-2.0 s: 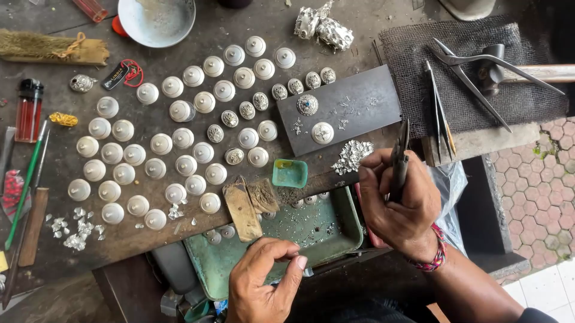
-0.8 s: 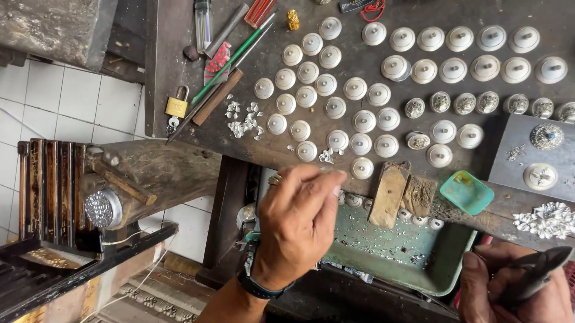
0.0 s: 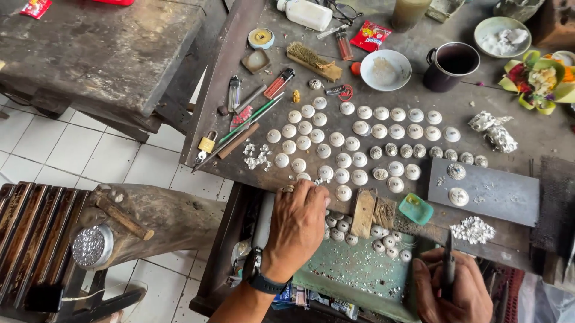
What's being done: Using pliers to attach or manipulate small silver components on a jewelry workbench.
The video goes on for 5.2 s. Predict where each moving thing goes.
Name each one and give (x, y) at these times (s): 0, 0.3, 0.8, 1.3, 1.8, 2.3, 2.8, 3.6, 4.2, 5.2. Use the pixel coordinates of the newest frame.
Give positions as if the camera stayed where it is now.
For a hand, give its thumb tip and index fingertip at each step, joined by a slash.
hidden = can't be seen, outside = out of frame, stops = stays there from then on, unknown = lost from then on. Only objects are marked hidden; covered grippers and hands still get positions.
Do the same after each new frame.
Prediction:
dark metal pliers: (448, 266) (436, 273) (445, 321) (442, 309) (448, 285) (427, 282) (377, 288) (377, 288) (386, 286) (417, 310)
tiny silver piece: hidden hidden (407, 300) (416, 292) (398, 292) (383, 279) (357, 258) (359, 257) (363, 257) (388, 288)
left hand: (322, 202)/(323, 198) (330, 205)/(329, 207) (400, 284)/(402, 288) (409, 286)/(413, 279) (394, 294)/(394, 291) (378, 278)/(378, 283) (355, 258)/(350, 264) (356, 257)/(351, 262) (360, 258)/(358, 261) (384, 284)/(384, 290)
right hand: (420, 256)/(433, 289) (410, 269)/(428, 295) (412, 310)/outside (423, 290)/outside (404, 297)/(428, 322) (399, 300)/(414, 322) (375, 303)/(364, 302) (373, 303)/(365, 303) (380, 300)/(375, 307) (387, 295)/(412, 311)

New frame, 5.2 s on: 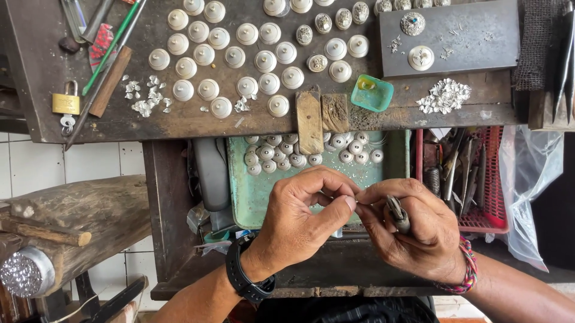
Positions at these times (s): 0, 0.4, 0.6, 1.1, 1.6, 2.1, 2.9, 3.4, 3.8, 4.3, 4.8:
dark metal pliers: (397, 214) (353, 205) (348, 207) (347, 207) (352, 208) (405, 215) (408, 204) (354, 209) (346, 211) stops
tiny silver piece: (357, 202) (316, 179) (313, 177) (310, 177) (311, 178) (362, 208) (358, 205) (318, 185) (311, 181) stops
left hand: (351, 199)/(352, 206) (311, 179)/(311, 183) (305, 179)/(304, 181) (304, 177)/(303, 182) (305, 178)/(304, 184) (353, 205)/(355, 208) (351, 205)/(348, 207) (314, 187)/(312, 192) (307, 185)/(303, 190) stops
right hand: (358, 209)/(392, 218) (352, 226)/(340, 226) (347, 226)/(334, 227) (345, 225)/(335, 226) (349, 226)/(347, 230) (362, 216)/(394, 229) (365, 209)/(392, 225) (354, 235)/(338, 231) (347, 231)/(332, 228) (345, 230)/(337, 231) (344, 229)/(343, 233)

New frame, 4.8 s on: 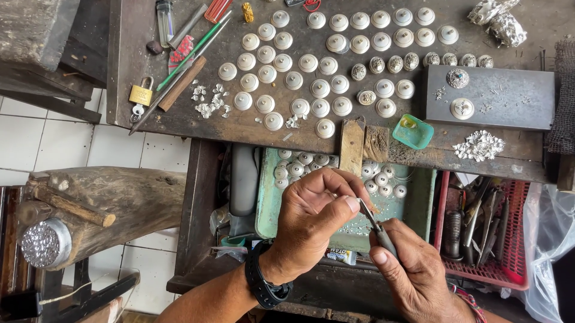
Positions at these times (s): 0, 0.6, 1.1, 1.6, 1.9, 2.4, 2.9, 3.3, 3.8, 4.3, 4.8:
dark metal pliers: (382, 236) (447, 245) (439, 243) (409, 234) (383, 236) (382, 236) (384, 236) (457, 233) (447, 244) (529, 183) outside
tiny silver piece: (358, 200) (398, 233) (398, 232) (376, 215) (362, 202) (361, 203) (362, 201) (389, 230) (402, 235) hidden hidden
left hand: (355, 202)/(352, 208) (390, 231)/(389, 232) (391, 231)/(392, 229) (372, 216)/(370, 217) (359, 203)/(355, 209) (359, 204)/(354, 210) (359, 202)/(354, 208) (385, 228)/(387, 232) (398, 234)/(396, 238) (405, 231)/(402, 224) (395, 231)/(398, 223)
right hand: (378, 251)/(372, 256) (401, 239)/(431, 245) (401, 241)/(427, 230) (398, 254)/(397, 259) (384, 255)/(367, 254) (381, 254)/(367, 252) (380, 251)/(377, 257) (416, 242)/(437, 258) (408, 240)/(443, 268) (500, 179)/(509, 202) (539, 154)/(538, 151)

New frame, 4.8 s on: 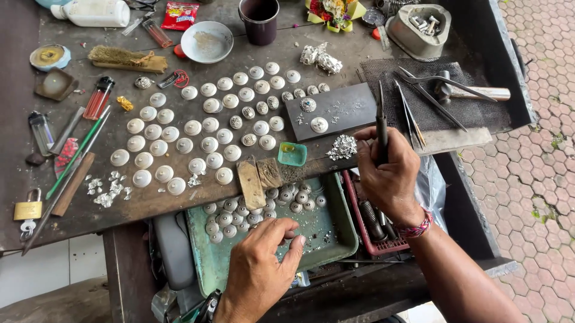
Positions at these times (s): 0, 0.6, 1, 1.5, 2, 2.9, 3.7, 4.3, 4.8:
dark metal pliers: (382, 126) (327, 192) (321, 209) (319, 211) (320, 210) (315, 209) (318, 222) (313, 215) (312, 208)
left hand: (298, 238)/(295, 230) (260, 219)/(258, 215) (176, 188)/(173, 174) (187, 192)/(195, 178) (189, 195)/(196, 177) (201, 201)/(203, 201) (277, 232)/(279, 223) (283, 236)/(281, 230) (283, 239)/(283, 241)
right hand: (363, 141)/(359, 139) (309, 196)/(327, 215) (301, 207)/(322, 221) (300, 208)/(322, 221) (305, 211)/(326, 220) (302, 212)/(324, 219) (295, 232)/(314, 236) (295, 233)/(320, 243) (295, 239)/(320, 243)

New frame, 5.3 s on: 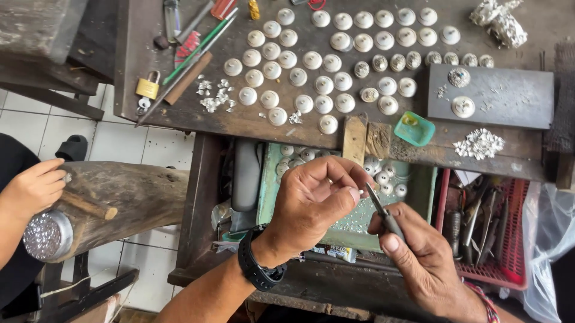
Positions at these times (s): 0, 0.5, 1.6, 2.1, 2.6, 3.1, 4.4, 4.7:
dark metal pliers: (388, 220) (382, 220) (384, 223) (432, 204) (432, 219) (429, 238) (386, 223) (386, 224)
tiny silver piece: (361, 192) (358, 186) (360, 187) (376, 211) (388, 218) (390, 221) (357, 192) (357, 193)
left hand: (358, 193)/(353, 196) (354, 187)/(345, 195) (355, 186)/(352, 194) (368, 215)/(366, 216) (380, 216)/(378, 222) (385, 216)/(388, 219) (354, 191)/(347, 195) (355, 192)/(347, 197)
right hand: (388, 237)/(370, 237) (381, 237)/(365, 233) (379, 237)/(378, 246) (399, 214)/(423, 237) (398, 221)/(424, 244) (391, 227)/(428, 246) (387, 240)/(372, 238) (387, 238)/(388, 245)

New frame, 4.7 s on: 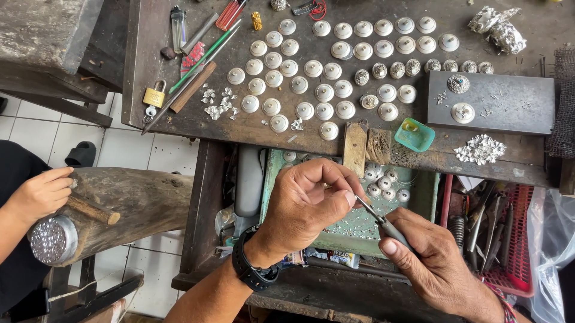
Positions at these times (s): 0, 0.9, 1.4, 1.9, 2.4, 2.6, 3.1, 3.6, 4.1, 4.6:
dark metal pliers: (386, 228) (441, 239) (435, 237) (411, 228) (384, 231) (384, 231) (384, 232) (385, 233) (437, 244) (439, 239)
tiny silver piece: (356, 197) (399, 229) (392, 229) (372, 212) (358, 199) (358, 199) (357, 199) (358, 199) (388, 221) (400, 227)
left hand: (353, 197)/(346, 201) (397, 229)/(392, 229) (384, 231)/(387, 233) (369, 213)/(366, 217) (355, 203)/(352, 206) (354, 202)/(351, 206) (355, 203)/(348, 207) (356, 202)/(347, 206) (384, 223)/(380, 226) (394, 228)/(394, 228)
right hand: (387, 242)/(388, 249) (404, 235)/(433, 252) (400, 234)/(432, 258) (398, 244)/(393, 243) (385, 251)/(367, 251) (385, 249)/(367, 249) (384, 248)/(371, 250) (383, 247)/(387, 258) (399, 244)/(429, 256) (407, 238)/(432, 231)

